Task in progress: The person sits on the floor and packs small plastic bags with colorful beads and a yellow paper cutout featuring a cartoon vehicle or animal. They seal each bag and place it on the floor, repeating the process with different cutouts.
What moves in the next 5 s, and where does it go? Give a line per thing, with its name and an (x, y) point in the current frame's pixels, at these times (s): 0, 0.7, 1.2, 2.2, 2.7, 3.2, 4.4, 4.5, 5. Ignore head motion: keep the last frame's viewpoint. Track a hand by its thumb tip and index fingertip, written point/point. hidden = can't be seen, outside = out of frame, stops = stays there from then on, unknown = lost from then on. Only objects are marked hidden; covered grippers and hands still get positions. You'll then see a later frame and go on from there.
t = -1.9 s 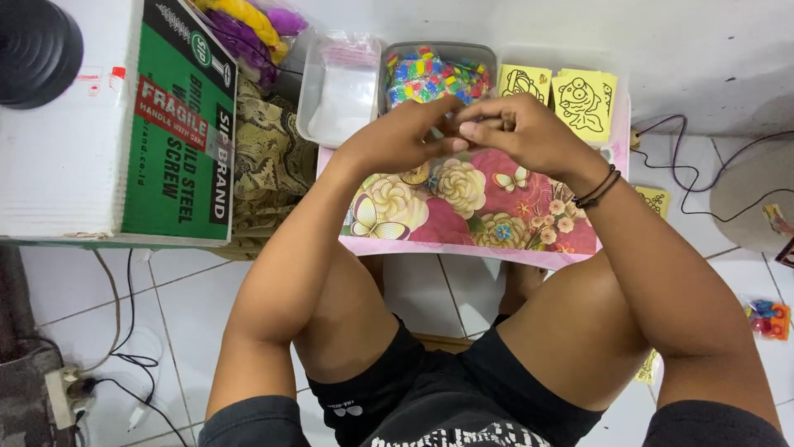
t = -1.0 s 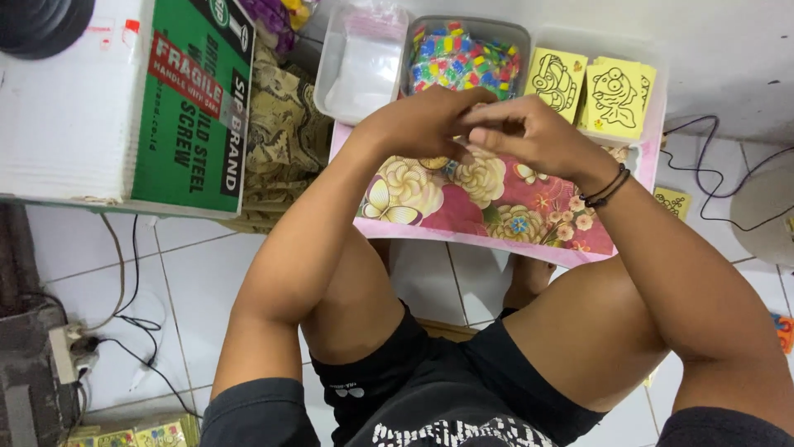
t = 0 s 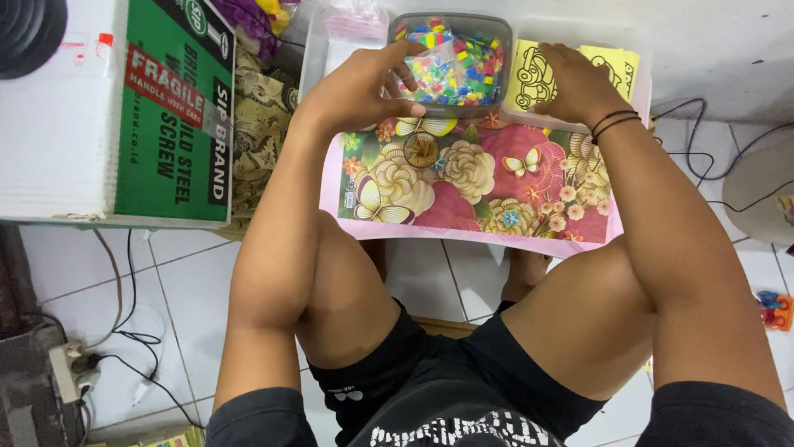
yellow car picture card: (535, 78) (530, 78) (536, 75) (608, 8) (518, 61) (496, 79) hidden hidden (478, 115)
clear plastic packaging bag: (434, 70) (437, 76) (439, 76) (449, 70) (448, 101) (450, 119) (434, 177) (432, 171) (426, 157)
left hand: (415, 114)/(422, 51) (425, 124)/(431, 61) (425, 126)/(432, 63) (429, 85)/(449, 60) (416, 63)/(441, 71) (425, 67)/(439, 97) (440, 147)/(459, 109) (438, 138)/(459, 105) (442, 107)/(453, 100)
right hand: (537, 112)/(542, 45) (534, 109)/(533, 36) (535, 79)/(545, 31) outside (548, 38)/(578, 67) (539, 60)/(563, 73) (544, 46)/(500, 68) (540, 43)/(505, 64) (498, 106)/(508, 73)

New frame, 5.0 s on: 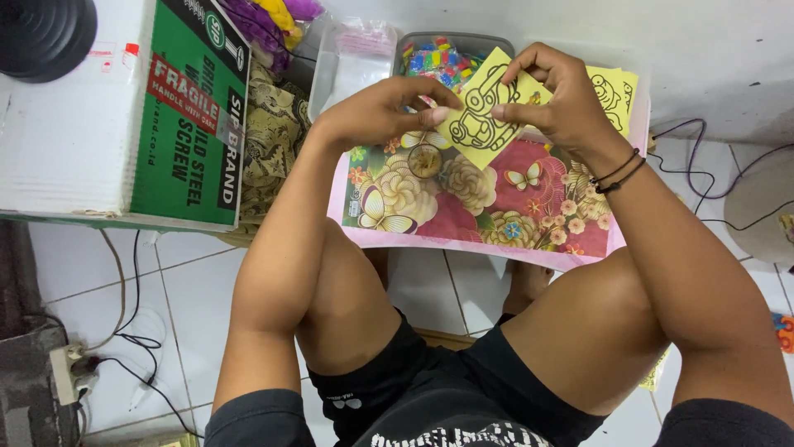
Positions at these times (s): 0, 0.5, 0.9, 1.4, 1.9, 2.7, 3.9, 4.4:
yellow car picture card: (491, 109) (497, 92) (563, 46) (549, 97) (518, 146) (507, 151) (493, 130) (488, 99)
clear plastic packaging bag: (428, 164) (427, 159) (454, 109) (455, 112) (440, 152) (442, 155) (449, 141) (468, 111)
left hand: (445, 116)/(455, 109) (435, 126)/(445, 93) (432, 126)/(440, 93) (428, 126)/(440, 94) (433, 126)/(447, 94) (434, 114)/(437, 98) (444, 126)/(435, 120) (436, 108)/(432, 100)
right hand: (498, 117)/(508, 85) (506, 97)/(519, 66) (576, 46)/outside (545, 85)/(558, 43) (504, 124)/(497, 104) (497, 119)/(492, 118) (494, 121)/(494, 53) (511, 93)/(530, 35)

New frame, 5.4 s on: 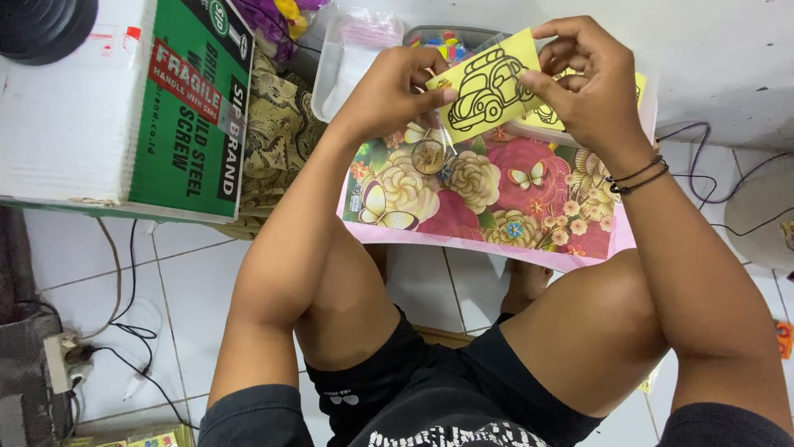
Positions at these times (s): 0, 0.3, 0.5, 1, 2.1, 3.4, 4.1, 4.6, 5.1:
yellow car picture card: (486, 87) (481, 100) (480, 102) (483, 117) (487, 113) (449, 132) (459, 123) (462, 119) (450, 107)
clear plastic packaging bag: (474, 104) (471, 110) (470, 111) (471, 124) (468, 124) (463, 126) (473, 117) (476, 112) (474, 102)
left hand: (454, 98)/(443, 91) (451, 106)/(446, 92) (448, 107)/(446, 92) (454, 131)/(449, 110) (442, 124)/(454, 110) (456, 123)/(468, 95) (467, 117)/(479, 69) (452, 105)/(460, 83) (445, 104)/(455, 64)
right hand: (527, 81)/(537, 36) (521, 86)/(523, 48) (521, 87)/(526, 49) (526, 99)/(524, 71) (528, 96)/(531, 69) (510, 123)/(494, 108) (506, 112)/(503, 102) (510, 107)/(505, 98) (497, 111)/(494, 98)

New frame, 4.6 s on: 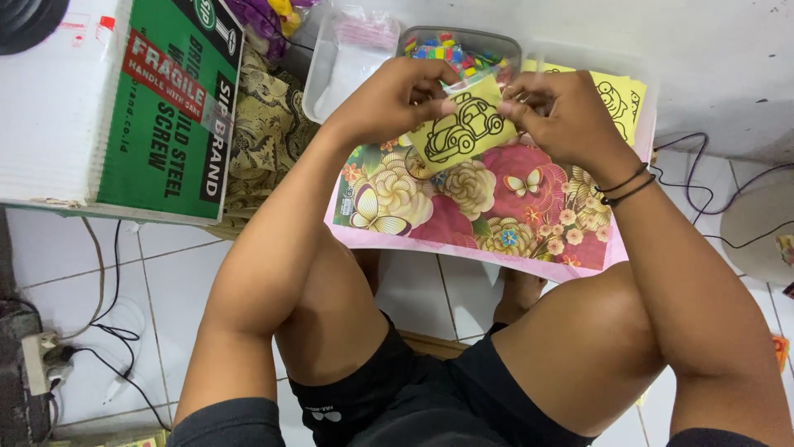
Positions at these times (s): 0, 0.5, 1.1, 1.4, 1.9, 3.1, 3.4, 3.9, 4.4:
yellow car picture card: (460, 125) (448, 113) (417, 72) (423, 76) (423, 90) (440, 94) (446, 100) (463, 108) (454, 72)
clear plastic packaging bag: (474, 118) (472, 108) (443, 64) (446, 68) (446, 84) (465, 78) (472, 86) (489, 97) (474, 57)
thin wooden stick: hidden hidden hidden hidden hidden (540, 56) (516, 82) hidden hidden
left hand: (450, 112)/(457, 89) (443, 110)/(452, 70) (414, 76)/(409, 33) (417, 81)/(416, 47) (416, 100)/(415, 63) (432, 110)/(437, 75) (437, 111)/(444, 84) (444, 121)/(461, 93) (439, 91)/(456, 36)
right hand: (508, 113)/(503, 103) (495, 117)/(492, 103) (512, 109)/(509, 108) (456, 168)/(438, 150) (452, 173)/(440, 169) (572, 49)/(577, 40) (541, 77)/(545, 64) (516, 113)/(513, 96) (585, 20)/(576, 11)

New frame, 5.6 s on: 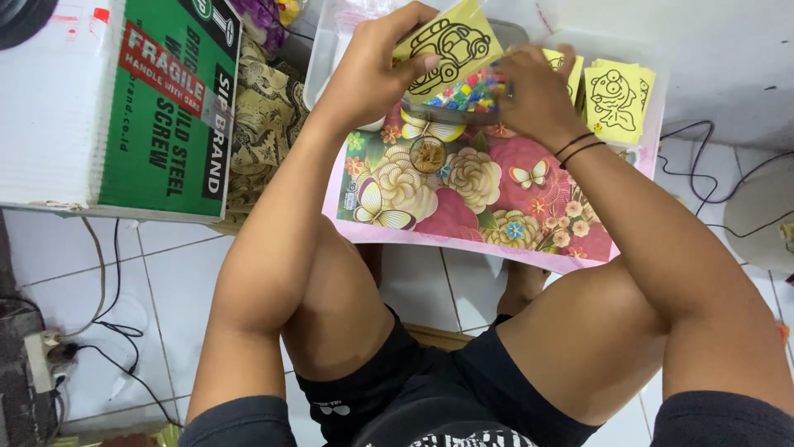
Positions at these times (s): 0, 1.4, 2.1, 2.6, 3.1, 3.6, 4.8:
yellow car picture card: (447, 52) (456, 116) (454, 115) (469, 122) (461, 129) (460, 130) (473, 23)
clear plastic packaging bag: (464, 42) (477, 107) (480, 107) (496, 116) (486, 123) (485, 124) (477, 15)
small packet of colorful beads: hidden (476, 108) (472, 104) (470, 118) (468, 122) (462, 128) (451, 33)
left hand: (433, 65)/(435, 30) (452, 110)/(458, 82) (445, 107)/(459, 87) (449, 134)/(465, 93) (438, 133)/(450, 111) (436, 139)/(446, 119) (453, 52)/(456, 12)
right hand: (492, 90)/(491, 74) (510, 96)/(523, 79) (505, 103)/(504, 58) (490, 128)/(502, 116) (490, 127)/(502, 124) (489, 131)/(494, 123) (601, 11)/(564, 3)

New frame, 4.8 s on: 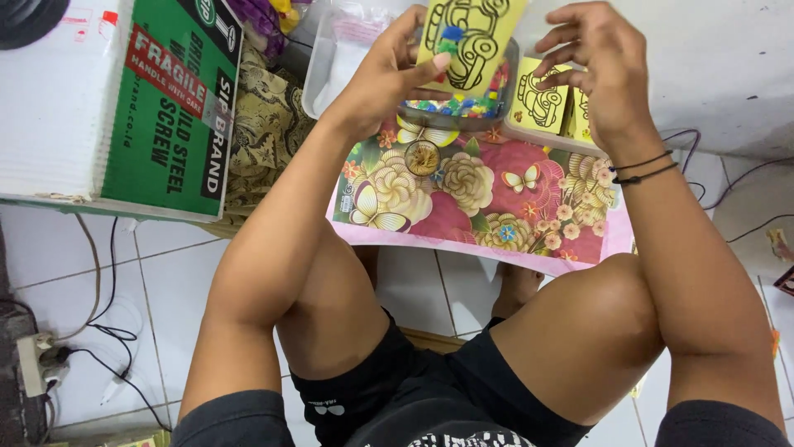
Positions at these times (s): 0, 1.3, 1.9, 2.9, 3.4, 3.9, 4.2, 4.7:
yellow car picture card: (468, 37) (468, 71) (475, 81) (468, 114) (475, 114) (471, 103) (474, 92) (474, 82)
clear plastic packaging bag: (471, 30) (469, 59) (479, 63) (474, 86) (480, 89) (474, 75) stops
small packet of colorful beads: (447, 46) (450, 95) (457, 105) (451, 131) (458, 131) (457, 122) (459, 104) (459, 86)
left hand: (448, 64)/(452, 26) (451, 108)/(460, 75) (456, 113)/(461, 81) (451, 71)/(445, 75) (452, 69)/(450, 79) (444, 58)/(439, 77) (447, 68)/(431, 1) (444, 63)/(437, 57)
right hand: (590, 27)/(555, 19) (506, 96)/(505, 86) (491, 96)/(488, 80) (508, 77)/(502, 71) (516, 73)/(516, 69) (505, 84)/(513, 47) (507, 82)/(505, 54) (512, 76)/(509, 71)

